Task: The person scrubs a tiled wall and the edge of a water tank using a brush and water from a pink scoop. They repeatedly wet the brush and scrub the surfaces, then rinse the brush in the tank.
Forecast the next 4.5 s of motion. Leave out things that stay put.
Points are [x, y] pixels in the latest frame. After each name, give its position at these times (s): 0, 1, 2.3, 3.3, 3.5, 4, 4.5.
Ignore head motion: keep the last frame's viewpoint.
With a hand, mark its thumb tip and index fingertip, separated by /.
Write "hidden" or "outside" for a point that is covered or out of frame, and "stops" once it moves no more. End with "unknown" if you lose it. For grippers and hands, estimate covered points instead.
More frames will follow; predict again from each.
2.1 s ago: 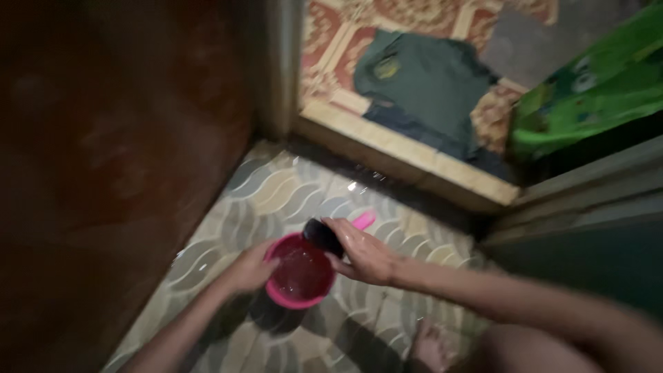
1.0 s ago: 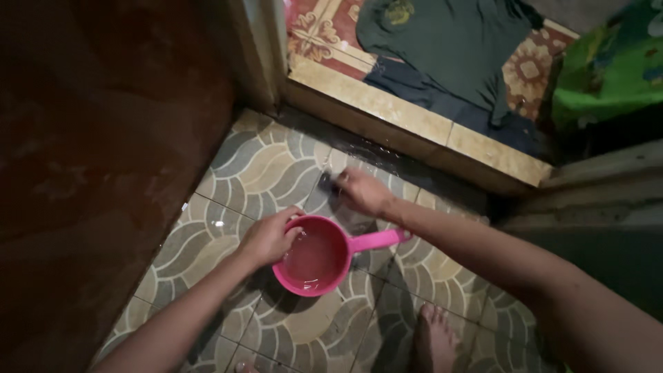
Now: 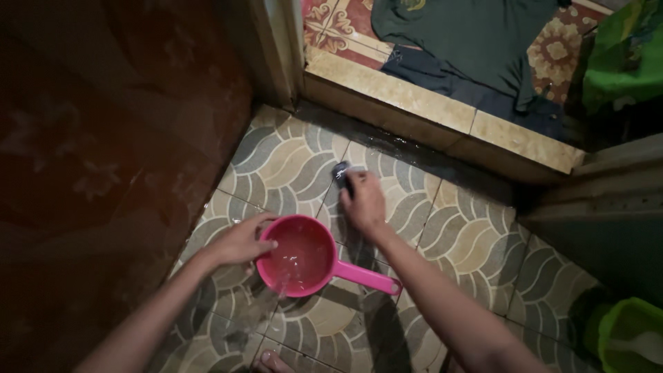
pink plastic water scoop: [298, 256] [290, 222] [272, 212] [273, 181] [284, 178] [283, 162] [305, 148]
small black scrub brush: [343, 177] [371, 158] [352, 140] [331, 168] [331, 172] [340, 173] [381, 167]
left hand: [279, 240]/[281, 218] [263, 201]/[274, 207] [266, 191]/[267, 162] [285, 201]/[291, 199] [290, 201]/[297, 201] [282, 197]/[276, 179] [297, 192]/[287, 145]
right hand: [342, 193]/[346, 172] [364, 171]/[369, 153] [355, 156]/[350, 139] [336, 184]/[335, 164] [334, 186]/[333, 167] [338, 178]/[347, 165] [383, 180]/[391, 163]

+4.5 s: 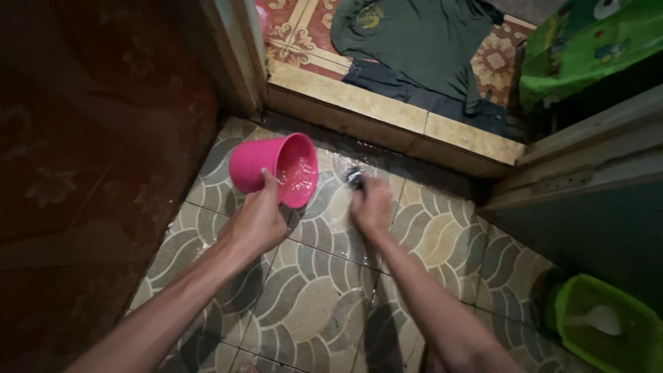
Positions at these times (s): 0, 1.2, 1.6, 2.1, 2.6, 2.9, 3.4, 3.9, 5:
pink plastic water scoop: [276, 169] [284, 180] [272, 174] [258, 166] [233, 169] [231, 156] [231, 156] [259, 173] outside
small black scrub brush: [356, 180] [304, 222] [358, 187] [272, 219] [335, 158] [274, 199] [306, 171] [295, 238] outside
left hand: [270, 212]/[258, 168] [267, 230]/[267, 179] [260, 225]/[262, 174] [251, 224]/[255, 175] [231, 230]/[235, 185] [230, 232]/[246, 183] [227, 245]/[245, 188] [249, 235]/[255, 181] outside
right hand: [360, 193]/[365, 176] [308, 235]/[308, 220] [363, 200]/[361, 193] [272, 243]/[269, 238] [332, 171]/[329, 161] [284, 215]/[281, 208] [311, 177]/[304, 168] [289, 243]/[287, 232] outside

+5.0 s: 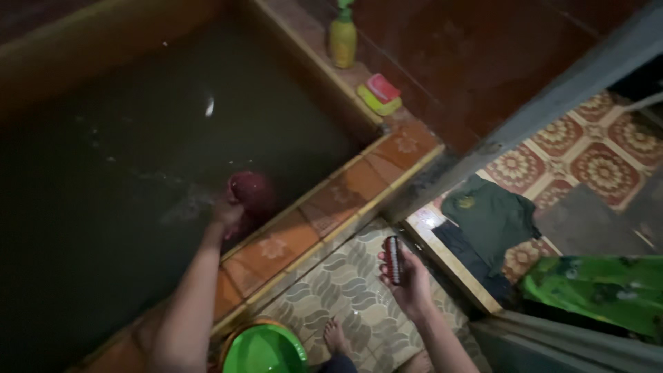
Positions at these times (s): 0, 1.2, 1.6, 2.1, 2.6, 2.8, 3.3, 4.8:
pink plastic water scoop: [251, 195] [288, 233] [292, 231] [292, 246] [276, 268] [271, 263] [223, 269] [196, 278]
small black scrub brush: [394, 260] [346, 250] [365, 263] [360, 243] [388, 230] [334, 258] [422, 190] [396, 208]
left hand: [242, 206]/[241, 201] [284, 227]/[280, 227] [371, 218]/[367, 232] [321, 280]/[323, 267] [307, 298]/[308, 288] [305, 288]/[304, 279] [272, 279]/[260, 278] [346, 222]/[344, 213]
right hand: [406, 250]/[387, 246] [360, 237]/[336, 240] [378, 241]/[355, 240] [365, 256]/[374, 228] [393, 232]/[393, 220] [343, 270]/[349, 245] [422, 199]/[426, 195] [400, 225]/[407, 204]

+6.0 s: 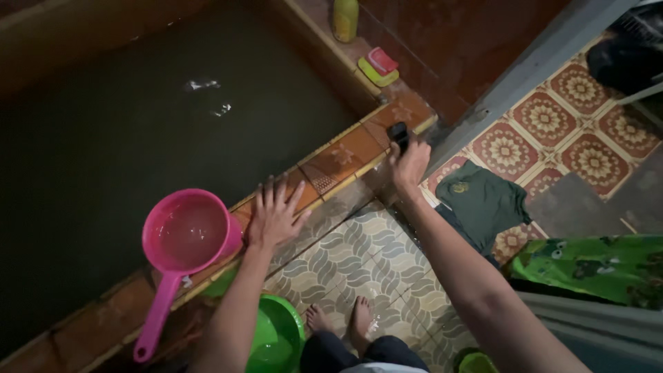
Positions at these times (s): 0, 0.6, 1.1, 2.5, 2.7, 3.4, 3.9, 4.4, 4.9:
small black scrub brush: [399, 137] [329, 144] [365, 143] [382, 123] [386, 112] [341, 145] [289, 187] [219, 198] [181, 254]
left hand: [307, 209]/[299, 179] [252, 193]/[244, 171] [256, 193]/[250, 171] [257, 192]/[251, 172] [256, 192]/[250, 172] [252, 195]/[247, 171] [249, 202]/[246, 179] [185, 250]/[182, 240] [146, 300]/[150, 300]
right hand: [389, 146]/[401, 134] [332, 155]/[334, 140] [361, 146]/[373, 144] [375, 128]/[388, 122] [378, 118]/[388, 110] [339, 154]/[348, 141] [298, 196]/[299, 172] [221, 201]/[221, 197] [179, 247]/[178, 251]

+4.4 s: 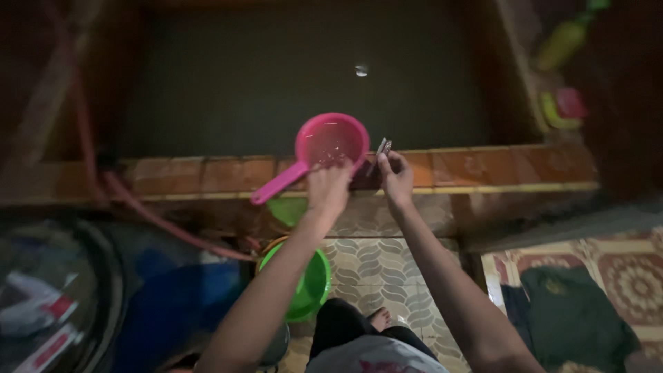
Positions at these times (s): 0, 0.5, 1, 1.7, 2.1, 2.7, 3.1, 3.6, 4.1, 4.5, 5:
small black scrub brush: [381, 154] [334, 177] [341, 193] [344, 208] [340, 214] [452, 185] [468, 177] [390, 188] [475, 181] [431, 174] [469, 177]
left hand: [343, 176]/[345, 167] [297, 193]/[298, 195] [303, 167]/[303, 171] [276, 152]/[279, 155] [354, 182]/[356, 187] [335, 179]/[330, 159] [324, 173]/[317, 156] [323, 183]/[318, 164] [336, 180]/[330, 163] [365, 182]/[363, 163] [359, 183]/[362, 165]
right hand: [383, 157]/[382, 154] [337, 171]/[332, 174] [352, 189]/[336, 181] [356, 201]/[340, 197] [349, 205]/[342, 202] [441, 188]/[463, 181] [458, 185]/[478, 177] [388, 200]/[398, 179] [468, 190]/[479, 180] [430, 179]/[432, 181] [468, 193]/[475, 196]

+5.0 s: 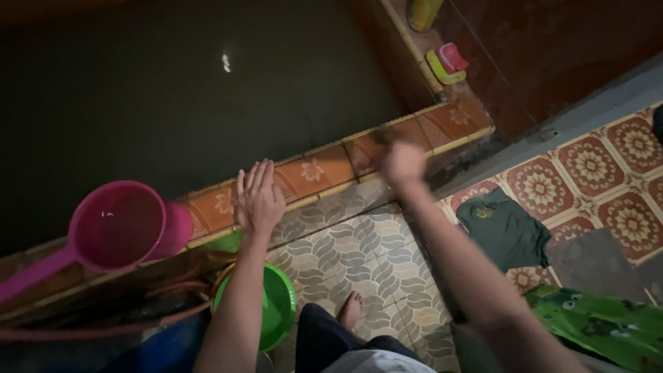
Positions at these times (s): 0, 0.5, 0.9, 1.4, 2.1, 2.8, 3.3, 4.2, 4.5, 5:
small black scrub brush: [384, 140] [319, 171] [411, 146] [322, 177] [441, 131] [451, 124] [349, 154] [325, 166] [277, 184] [250, 210]
left hand: [272, 183]/[269, 162] [271, 184]/[267, 161] [269, 183]/[267, 162] [269, 183]/[268, 162] [266, 182]/[267, 161] [265, 183]/[266, 162] [266, 182]/[267, 161] [263, 185]/[263, 163] [225, 212]/[224, 189] [180, 242]/[178, 238]
right hand: [388, 156]/[395, 157] [325, 175]/[325, 177] [411, 145]/[411, 146] [330, 185]/[327, 187] [435, 139]/[439, 128] [446, 135]/[448, 129] [358, 173]/[347, 155] [332, 169]/[335, 175] [279, 191]/[273, 182] [255, 224]/[246, 205]

